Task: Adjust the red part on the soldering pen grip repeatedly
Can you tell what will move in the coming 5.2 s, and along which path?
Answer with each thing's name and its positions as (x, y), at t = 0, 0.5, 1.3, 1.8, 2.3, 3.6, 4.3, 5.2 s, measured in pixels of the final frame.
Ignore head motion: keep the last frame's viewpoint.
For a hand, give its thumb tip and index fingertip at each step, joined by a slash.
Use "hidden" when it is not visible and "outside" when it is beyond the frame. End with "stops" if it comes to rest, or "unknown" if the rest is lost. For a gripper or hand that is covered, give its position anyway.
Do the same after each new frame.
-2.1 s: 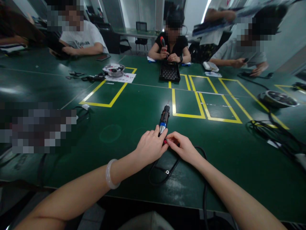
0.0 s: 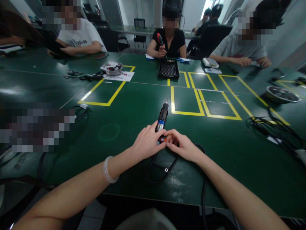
black and blue corded soldering pen with red part: (161, 123) (154, 120) (104, 96) (101, 95) (107, 99) (163, 122) stops
left hand: (165, 142)/(165, 133) (158, 136)/(157, 129) (112, 104)/(108, 100) (109, 104)/(104, 97) (112, 108)/(111, 102) (165, 139)/(166, 124) stops
right hand: (166, 144)/(164, 137) (174, 137)/(170, 130) (174, 136)/(170, 133) (173, 137)/(169, 135) (172, 138)/(167, 135) (167, 137)/(169, 137) (168, 136)/(168, 135) (169, 139)/(167, 139)

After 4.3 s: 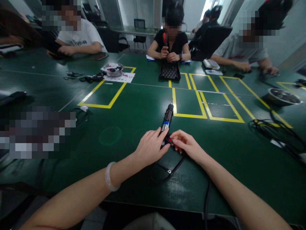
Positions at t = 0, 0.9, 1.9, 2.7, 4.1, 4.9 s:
black and blue corded soldering pen with red part: (165, 124) (166, 124) (166, 124) (131, 110) (99, 97) (140, 116)
left hand: (169, 144)/(169, 129) (169, 145)/(168, 129) (171, 142)/(170, 134) (136, 123)/(135, 117) (108, 107)/(103, 99) (145, 128)/(146, 122)
right hand: (172, 140)/(171, 139) (172, 144)/(170, 143) (175, 144)/(170, 140) (180, 138)/(175, 135) (178, 141)/(173, 140) (176, 141)/(171, 140)

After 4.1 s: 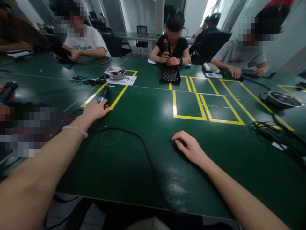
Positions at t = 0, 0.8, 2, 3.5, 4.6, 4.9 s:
black and blue corded soldering pen with red part: (102, 99) (141, 117) (167, 127) (167, 126) (136, 114) (116, 105)
left hand: (110, 109)/(106, 101) (146, 129)/(146, 123) (167, 148)/(168, 129) (170, 146)/(171, 134) (141, 127)/(140, 121) (122, 115)/(120, 111)

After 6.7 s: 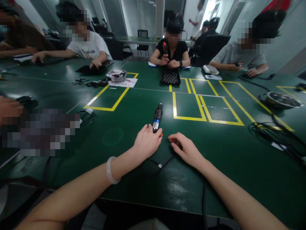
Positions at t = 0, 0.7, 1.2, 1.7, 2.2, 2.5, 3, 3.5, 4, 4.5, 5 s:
black and blue corded soldering pen with red part: (156, 123) (167, 127) (167, 128) (167, 127) (166, 127) (166, 127) (165, 126) (133, 114) (108, 103) (107, 103) (118, 110)
left hand: (161, 136)/(160, 130) (171, 146)/(169, 128) (170, 146)/(169, 130) (170, 146)/(169, 130) (172, 146)/(169, 130) (173, 145)/(171, 131) (171, 143)/(168, 133) (138, 125)/(137, 116) (115, 111)/(113, 105) (116, 113)/(110, 103) (125, 119)/(124, 112)
right hand: (173, 144)/(168, 139) (172, 139)/(174, 142) (173, 139)/(174, 141) (171, 144)/(172, 143) (171, 143)/(171, 142) (175, 143)/(170, 143) (176, 139)/(172, 138) (178, 139)/(174, 138) (177, 140)/(173, 139) stops

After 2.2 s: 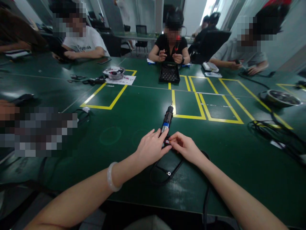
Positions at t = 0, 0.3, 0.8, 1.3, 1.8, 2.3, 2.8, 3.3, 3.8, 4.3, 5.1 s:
black and blue corded soldering pen with red part: (165, 126) (165, 126) (164, 125) (131, 112) (106, 101) (104, 101) (116, 108) (157, 125) (164, 127) stops
left hand: (171, 146)/(168, 129) (172, 144)/(170, 130) (170, 142)/(167, 132) (137, 124)/(136, 115) (113, 110)/(110, 103) (113, 111)/(108, 101) (123, 118)/(122, 111) (162, 138)/(163, 128) (171, 148)/(170, 130) (170, 150)/(170, 132) (169, 149)/(170, 131)
right hand: (170, 142)/(170, 141) (174, 142)/(169, 142) (175, 138)/(172, 137) (177, 137)/(173, 137) (176, 139)/(173, 138) (176, 139)/(172, 140) (174, 139)/(171, 138) (173, 143)/(168, 136) (169, 142)/(168, 142) (171, 138)/(173, 142) (171, 143)/(171, 140)

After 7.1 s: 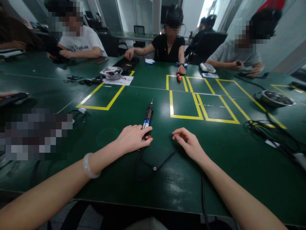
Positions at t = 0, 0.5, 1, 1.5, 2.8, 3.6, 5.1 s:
black and blue corded soldering pen with red part: (146, 123) (106, 103) (99, 100) (105, 104) (163, 126) stops
left hand: (152, 138)/(151, 129) (113, 112)/(111, 106) (108, 111)/(101, 101) (112, 111)/(110, 107) (170, 150)/(170, 133) stops
right hand: (175, 136)/(173, 135) (175, 136)/(172, 138) (174, 137)/(171, 139) (173, 138)/(170, 139) (168, 142)/(168, 143) (171, 137)/(174, 142) (169, 145)/(168, 143)

